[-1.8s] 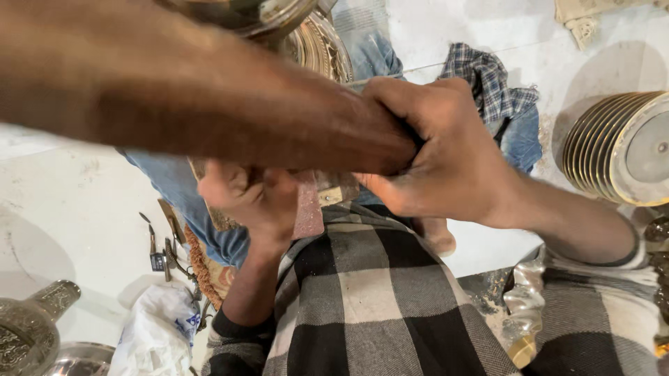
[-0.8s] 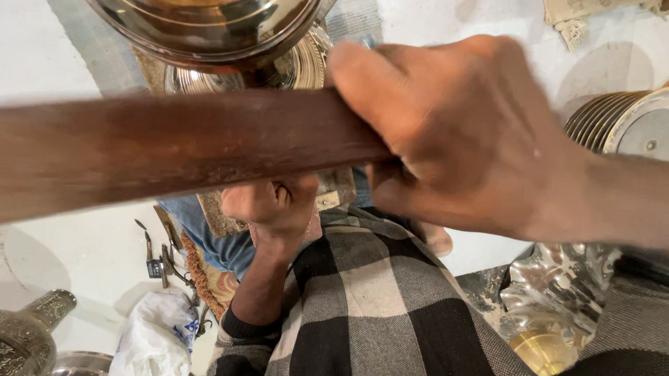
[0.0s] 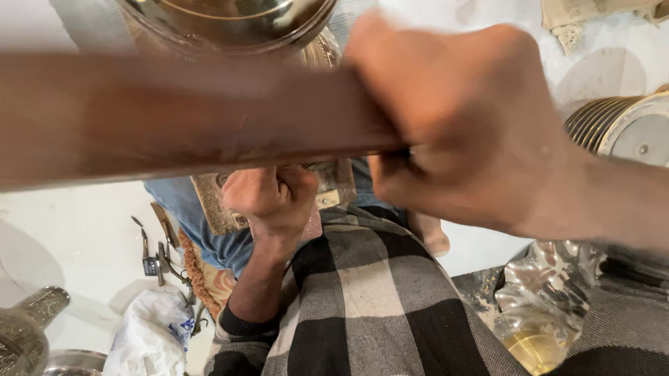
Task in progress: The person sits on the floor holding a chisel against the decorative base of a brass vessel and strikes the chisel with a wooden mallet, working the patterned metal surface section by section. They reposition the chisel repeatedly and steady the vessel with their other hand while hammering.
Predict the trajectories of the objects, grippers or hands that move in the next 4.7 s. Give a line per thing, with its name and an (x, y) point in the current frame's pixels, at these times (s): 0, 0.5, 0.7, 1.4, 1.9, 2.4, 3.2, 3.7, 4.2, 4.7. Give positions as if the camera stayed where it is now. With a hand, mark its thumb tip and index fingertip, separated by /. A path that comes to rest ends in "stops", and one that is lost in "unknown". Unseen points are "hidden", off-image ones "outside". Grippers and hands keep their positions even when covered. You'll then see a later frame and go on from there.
wooden mallet stick: (199, 115) (220, 92) (196, 127) (214, 108) (208, 140) (233, 235) (211, 205) (217, 197) (218, 177) (222, 175)
small wooden-handled chisel: hidden hidden hidden hidden hidden (276, 150) (277, 137) (275, 136) hidden hidden
left hand: (280, 161)/(284, 140) (287, 167)/(278, 131) (281, 163)/(286, 131) (260, 146)/(265, 160) (285, 159)/(271, 137) (314, 141)/(293, 121) (316, 154)/(269, 127) (315, 162)/(285, 136) (311, 162)/(290, 142) (310, 158)/(294, 141)
right hand: (388, 142)/(386, 102) (362, 127)/(363, 86) (378, 153)/(388, 90) (394, 159)/(387, 116) (398, 153)/(383, 91) (347, 178)/(357, 134) (374, 180)/(362, 123) (349, 146)/(354, 112) (350, 135)/(374, 114) (344, 131)/(378, 116)

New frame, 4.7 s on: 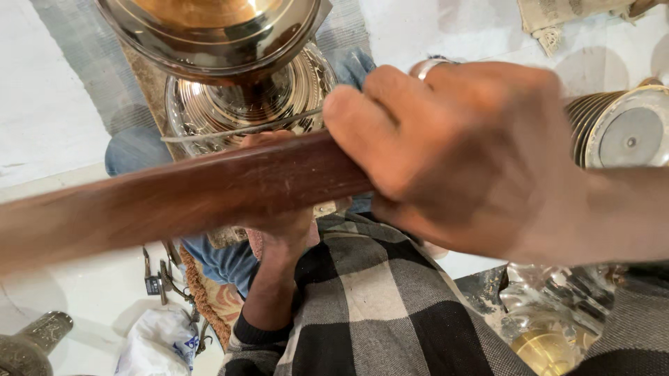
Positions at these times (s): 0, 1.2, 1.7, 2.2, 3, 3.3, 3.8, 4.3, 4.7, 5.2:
wooden mallet stick: (219, 188) (255, 172) (245, 171) (243, 168) (263, 99) (439, 122) (434, 116) (474, 79) (447, 96) (451, 100)
small wooden-handled chisel: hidden hidden hidden hidden (229, 153) (245, 139) (332, 101) (334, 111) (333, 118) (336, 121)
engraved brass vase: (236, 71) (236, 71) (236, 71) (236, 71) (236, 71) (263, 60) (253, 64) (263, 82) stops
left hand: (306, 169)/(289, 153) (303, 161)/(286, 152) (310, 162)/(292, 152) (307, 163)/(288, 153) (256, 155)/(249, 162) (269, 151)/(248, 112) (289, 131)/(323, 80) (281, 142)/(319, 95) (283, 150)/(319, 105) (287, 156)/(317, 112)
right hand: (336, 140)/(367, 123) (376, 146)/(398, 124) (366, 133)/(390, 119) (377, 161)/(376, 106) (412, 141)/(436, 138) (397, 159)/(403, 153) (398, 157)/(405, 155) (440, 146)/(452, 144) (448, 130)/(455, 117) (448, 132)/(454, 131)

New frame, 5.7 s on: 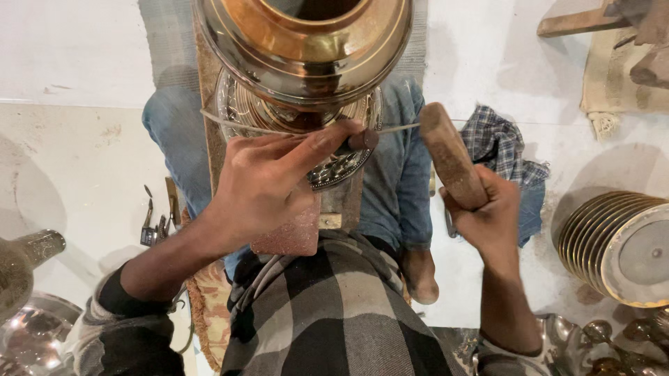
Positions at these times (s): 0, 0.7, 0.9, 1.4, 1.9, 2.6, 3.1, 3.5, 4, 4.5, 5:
wooden mallet stick: (455, 160) (570, 178) (510, 176) (553, 190) (461, 181) (438, 192) (435, 192) (468, 196) (436, 199) (482, 214) (466, 222)
small wooden-handled chisel: (353, 143) (359, 157) (363, 158) (368, 159) (367, 156) (367, 160) (369, 162) (369, 165) (368, 169) stops
left hand: (307, 158)/(348, 123) (324, 159)/(352, 133) (321, 161)/(353, 141) (327, 161)/(365, 140) (330, 167)/(362, 137) (318, 157)/(364, 143) (316, 158)/(364, 144) (317, 157)/(364, 150) (318, 149)/(363, 151) (318, 154)/(363, 155) (318, 159)/(366, 145)
right hand: (442, 190)/(450, 183) (466, 200)/(488, 195) (466, 182)/(475, 185) (448, 191)/(467, 197) (448, 198)/(460, 199) (443, 210)/(457, 207) (441, 212)/(454, 219) (432, 207)/(447, 211) (429, 220)/(439, 220) (434, 204)/(444, 209) (427, 216)/(442, 238)

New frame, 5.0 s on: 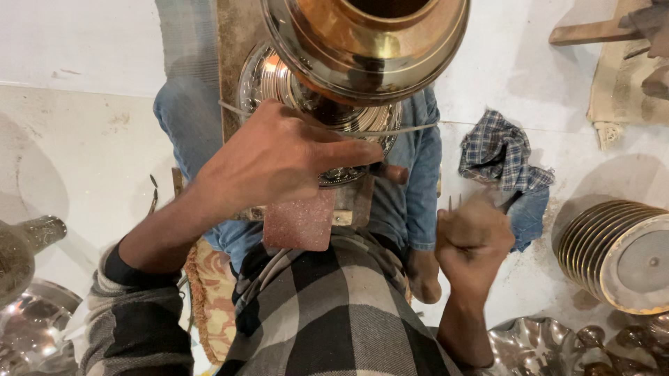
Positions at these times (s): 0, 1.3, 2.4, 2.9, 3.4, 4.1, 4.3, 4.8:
wooden mallet stick: (470, 225) (442, 189) (550, 243) (545, 241) (441, 190) (491, 223) (463, 222) (467, 214)
small wooden-handled chisel: (378, 169) (378, 159) (377, 159) (378, 161) (379, 160) (382, 167) (383, 167) (352, 143)
engraved brass vase: (343, 81) (343, 81) (343, 81) (343, 81) (343, 81) (343, 81) (343, 81) (352, 68)
left hand: (328, 156)/(377, 144) (341, 172)/(378, 141) (334, 163)/(374, 138) (324, 158)/(376, 136) (342, 162)/(376, 141) (330, 136)/(382, 144) (327, 133)/(385, 147) (335, 165)/(347, 128)
right hand: (432, 217)/(447, 239) (440, 209)/(453, 214) (456, 207)/(477, 213) (448, 203)/(471, 210) (450, 214)/(459, 212) (442, 209)/(451, 216) (433, 217)/(448, 226) (377, 186)/(397, 184)

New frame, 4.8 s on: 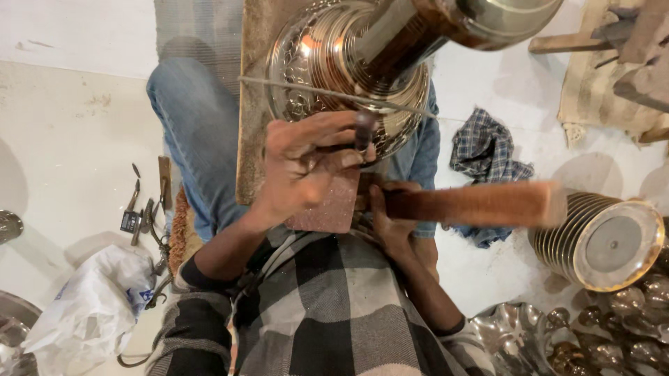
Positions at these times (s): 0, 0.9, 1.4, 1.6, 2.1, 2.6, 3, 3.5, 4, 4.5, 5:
wooden mallet stick: (460, 205) (514, 158) (434, 136) (501, 146) (411, 119) (404, 119) (369, 104) (382, 92) (404, 95) (412, 109) (477, 98)
small wooden-handled chisel: (364, 131) (375, 136) (368, 129) (376, 133) (373, 130) (361, 124) hidden hidden hidden hidden (378, 121)
engraved brass vase: (387, 47) (397, 33) stops
left hand: (344, 153)/(362, 113) (350, 123)/(373, 123) (351, 126)/(374, 124) (350, 130)/(376, 120) (362, 140)/(377, 116) (350, 119)/(372, 103) (351, 133)/(369, 108) (352, 132)/(369, 108) (361, 136)/(383, 112) (355, 123)/(389, 109) (349, 128)/(375, 101)
right hand: (373, 179)/(393, 177) (437, 201)/(453, 202) (445, 186)/(461, 185) (441, 186)/(460, 179) (434, 184)/(448, 185) (413, 187)/(431, 173) (450, 166)/(465, 155) (442, 170)/(460, 156) (442, 171)/(460, 161) (452, 174)/(469, 175) (411, 191)/(432, 168)

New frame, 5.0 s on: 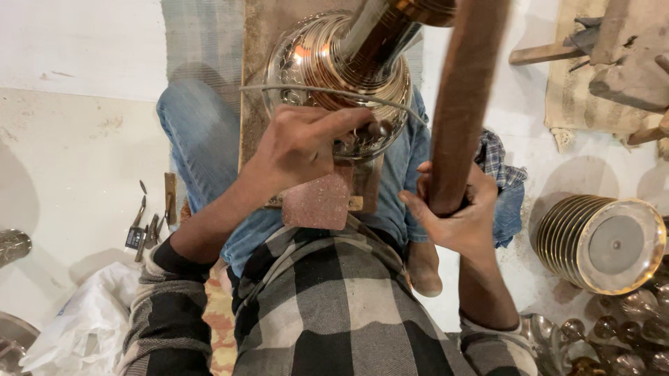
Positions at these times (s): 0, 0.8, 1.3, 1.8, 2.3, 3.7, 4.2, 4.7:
wooden mallet stick: (463, 104) (417, 91) (360, 113) (341, 93) (367, 101) (331, 90) (333, 80) (359, 108)
small wooden-handled chisel: (371, 129) (353, 123) hidden hidden hidden hidden hidden hidden
left hand: (345, 138)/(367, 110) (327, 128)/(347, 105) (329, 137)/(347, 110) (340, 146)/(358, 121) (334, 135)/(351, 110) (346, 147)/(362, 120) (347, 138)/(364, 119) (345, 139)/(366, 121)
right hand: (407, 196)/(426, 174) (426, 182)/(443, 140) (470, 177)/(474, 125) (488, 175)/(492, 136) (487, 184)/(474, 127) (463, 157)/(472, 117) (468, 172)/(475, 124) (483, 167)/(485, 125)

